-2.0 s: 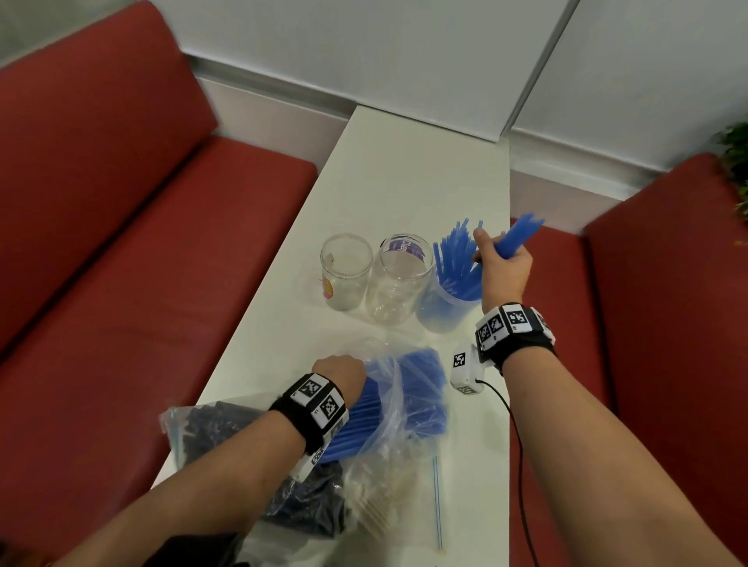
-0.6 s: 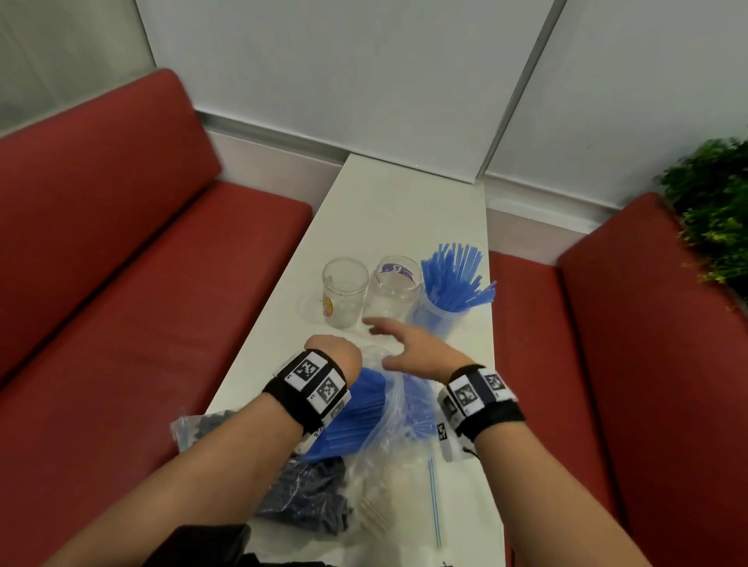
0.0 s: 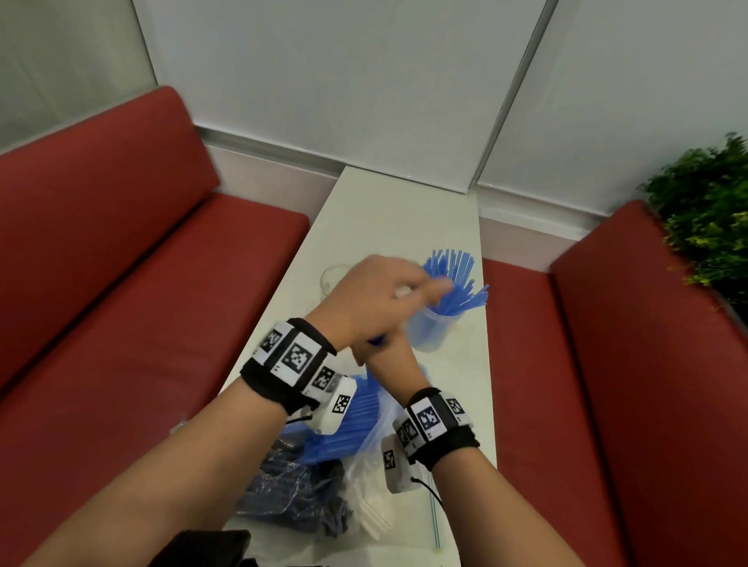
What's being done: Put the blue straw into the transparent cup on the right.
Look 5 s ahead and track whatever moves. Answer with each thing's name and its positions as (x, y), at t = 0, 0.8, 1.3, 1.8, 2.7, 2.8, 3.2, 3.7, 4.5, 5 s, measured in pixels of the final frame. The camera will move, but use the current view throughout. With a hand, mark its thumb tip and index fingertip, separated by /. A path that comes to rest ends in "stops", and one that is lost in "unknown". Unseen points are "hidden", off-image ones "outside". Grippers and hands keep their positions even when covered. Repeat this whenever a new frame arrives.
bunch of blue straws: (378, 340) (420, 297) (418, 304) (397, 338) (457, 278) (456, 279) hidden hidden hidden hidden
bunch of blue straws: hidden hidden hidden hidden hidden hidden hidden (362, 385) (448, 271) (431, 296)
left hand: (444, 280)/(430, 307) (390, 339)/(397, 350) (395, 343)/(403, 354) (374, 371)/(377, 380) (356, 402)/(349, 374) (351, 395)/(348, 381) (344, 383)/(344, 380) (338, 378)/(337, 375) (381, 279)/(399, 305) (401, 332)/(406, 343)
right hand: (356, 338)/(363, 340) (393, 261)/(402, 278) (390, 273)/(400, 271) (379, 298)/(391, 322) (442, 259)/(450, 267) (452, 250)/(462, 248) (454, 260)/(460, 249) (357, 399)/(343, 359) (409, 243)/(426, 277) (399, 276)/(411, 300)

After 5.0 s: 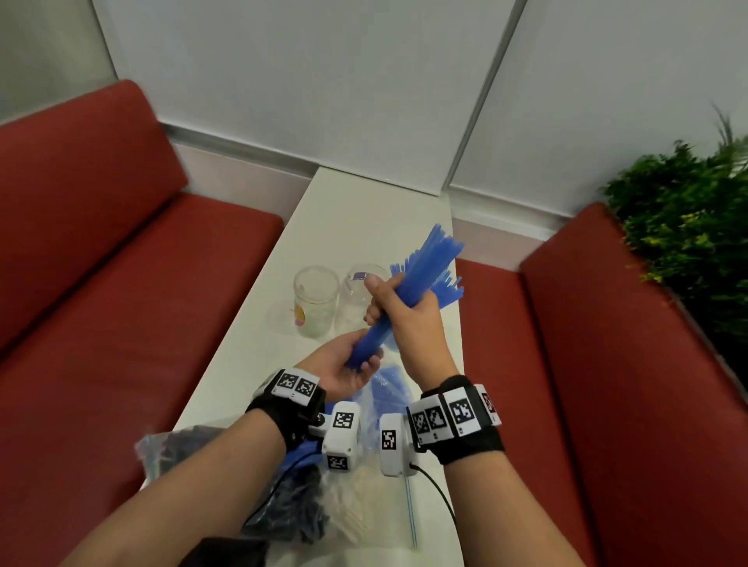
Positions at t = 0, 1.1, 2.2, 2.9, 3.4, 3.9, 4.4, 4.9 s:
bunch of blue straws: (403, 298) (439, 264) hidden hidden hidden hidden hidden hidden
bunch of blue straws: hidden hidden hidden (332, 393) (391, 258) (386, 285) (448, 278) (441, 261)
left hand: (375, 334)/(379, 345) (335, 409)/(326, 383) (315, 390)/(312, 391) (319, 389)/(314, 383) (323, 293)/(352, 317) (364, 333)/(362, 344) (326, 374)/(318, 387) (307, 420)/(301, 401)
right hand: (370, 279)/(383, 303) (438, 228)/(438, 249) (419, 263)/(429, 250) (318, 403)/(319, 393) (365, 226)/(371, 266) (357, 257)/(369, 287) (441, 237)/(442, 263) (442, 230)/(438, 252)

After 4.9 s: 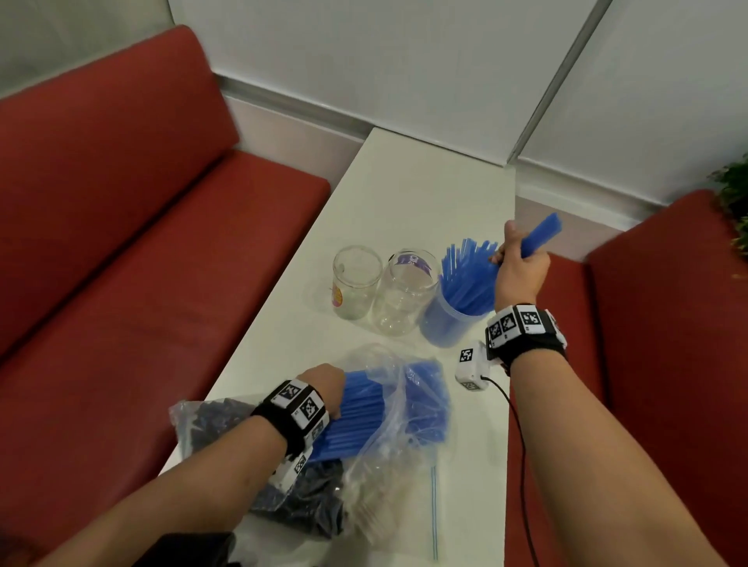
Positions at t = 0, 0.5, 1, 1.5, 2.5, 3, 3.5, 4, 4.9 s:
bunch of blue straws: (505, 260) (482, 280) hidden hidden hidden hidden hidden hidden hidden
bunch of blue straws: hidden hidden hidden hidden (439, 335) (509, 303) (407, 291) (384, 262) (469, 321)
few blue straws: hidden hidden (286, 389) (251, 368) (301, 249) (389, 314) (406, 276) (380, 259) hidden
left hand: (335, 414)/(330, 391) (351, 393)/(336, 382) (344, 392)/(342, 389) (341, 395)/(321, 390) (323, 273)/(306, 290) (404, 300)/(382, 332) (444, 287)/(432, 300) (394, 206)/(392, 260) (449, 329)/(427, 379)
right hand: (512, 222)/(503, 249) (497, 237)/(494, 257) (496, 266)/(524, 239) (402, 344)/(385, 312) (418, 306)/(419, 316) (518, 258)/(493, 281) (411, 308)/(403, 292) (401, 330)/(397, 322) (473, 257)/(464, 296)

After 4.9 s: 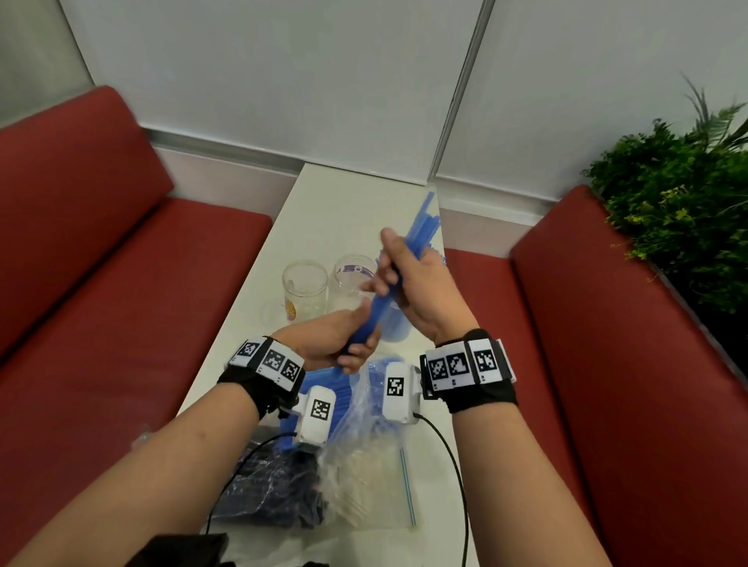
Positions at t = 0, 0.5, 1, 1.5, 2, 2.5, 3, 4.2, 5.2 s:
bunch of blue straws: (392, 284) (372, 318) (440, 252) (416, 269) hidden hidden hidden hidden hidden
bunch of blue straws: hidden hidden hidden hidden hidden hidden (392, 285) (386, 306) (410, 266)
left hand: (377, 294)/(369, 340) (341, 344)/(344, 354) (343, 378)/(340, 378) (325, 382)/(325, 379) (313, 380)/(314, 378) (325, 348)/(317, 346) (320, 287)/(341, 311) (339, 348)/(344, 366) (324, 385)/(326, 387)
right hand: (384, 233)/(382, 263) (364, 272)/(371, 298) (444, 205)/(446, 233) (410, 239)/(415, 248) (398, 263)/(421, 239) (316, 373)/(323, 383) (346, 271)/(373, 304) (389, 256)/(401, 285) (416, 236)/(413, 231)

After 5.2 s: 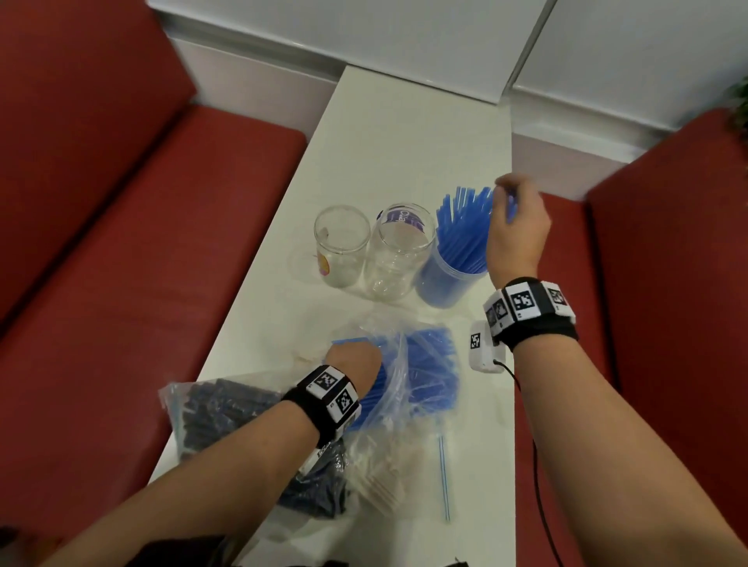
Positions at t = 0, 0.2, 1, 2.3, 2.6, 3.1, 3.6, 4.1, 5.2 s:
bunch of blue straws: hidden hidden hidden (433, 335) (478, 301) (505, 222) (499, 228) hidden hidden
left hand: (359, 364)/(361, 363) (360, 364)/(363, 360) (435, 329)/(394, 334) (387, 359)/(387, 376) (374, 351)/(376, 367) (383, 385)/(366, 347) (364, 359)/(360, 355) (357, 358)/(360, 351) (425, 200)/(442, 242)
right hand: (500, 191)/(496, 182) (468, 215)/(488, 196) (346, 353)/(359, 373) (449, 267)/(472, 313) (497, 223)/(509, 261) (507, 168)/(510, 204) (512, 179)/(507, 188) (469, 221)/(506, 195) (363, 309)/(386, 339)

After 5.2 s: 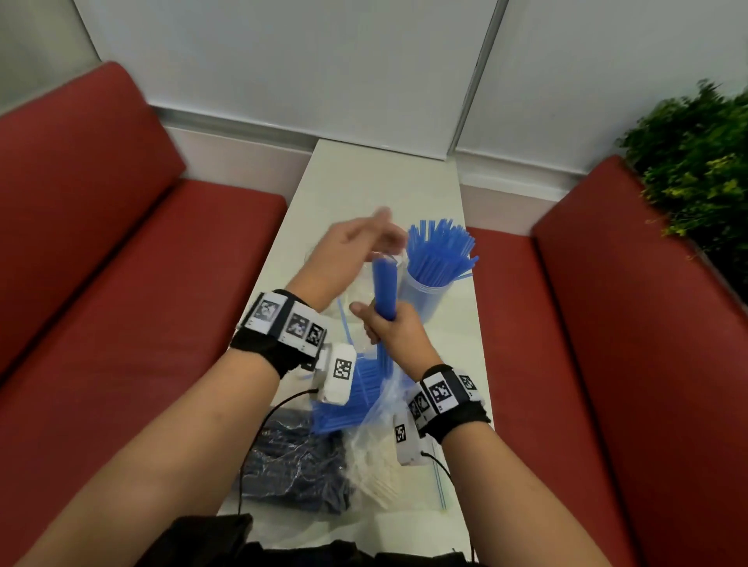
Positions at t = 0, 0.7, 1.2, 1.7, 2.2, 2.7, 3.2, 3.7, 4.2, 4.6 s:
bunch of blue straws: (385, 313) (410, 272) (403, 294) (418, 287) (465, 219) (448, 239) (445, 245) hidden hidden hidden
single blue straw: (345, 321) (267, 350) (267, 350) hidden hidden hidden hidden hidden hidden hidden
left hand: (388, 212)/(404, 243) (380, 323)/(383, 332) (378, 332)/(380, 340) (365, 343)/(372, 358) (368, 377)/(369, 371) (368, 372)/(365, 375) (364, 372)/(364, 376) (360, 364)/(363, 365) (348, 363)/(350, 362) (370, 316)/(365, 318)
right hand: (352, 304)/(372, 326) (382, 238)/(395, 262) (379, 255)/(391, 276) (407, 241)/(419, 265) (453, 187)/(457, 211) (437, 218)/(442, 230) (444, 225)/(446, 225) (427, 237)/(453, 217) (388, 331)/(368, 304) (343, 352)/(351, 360)

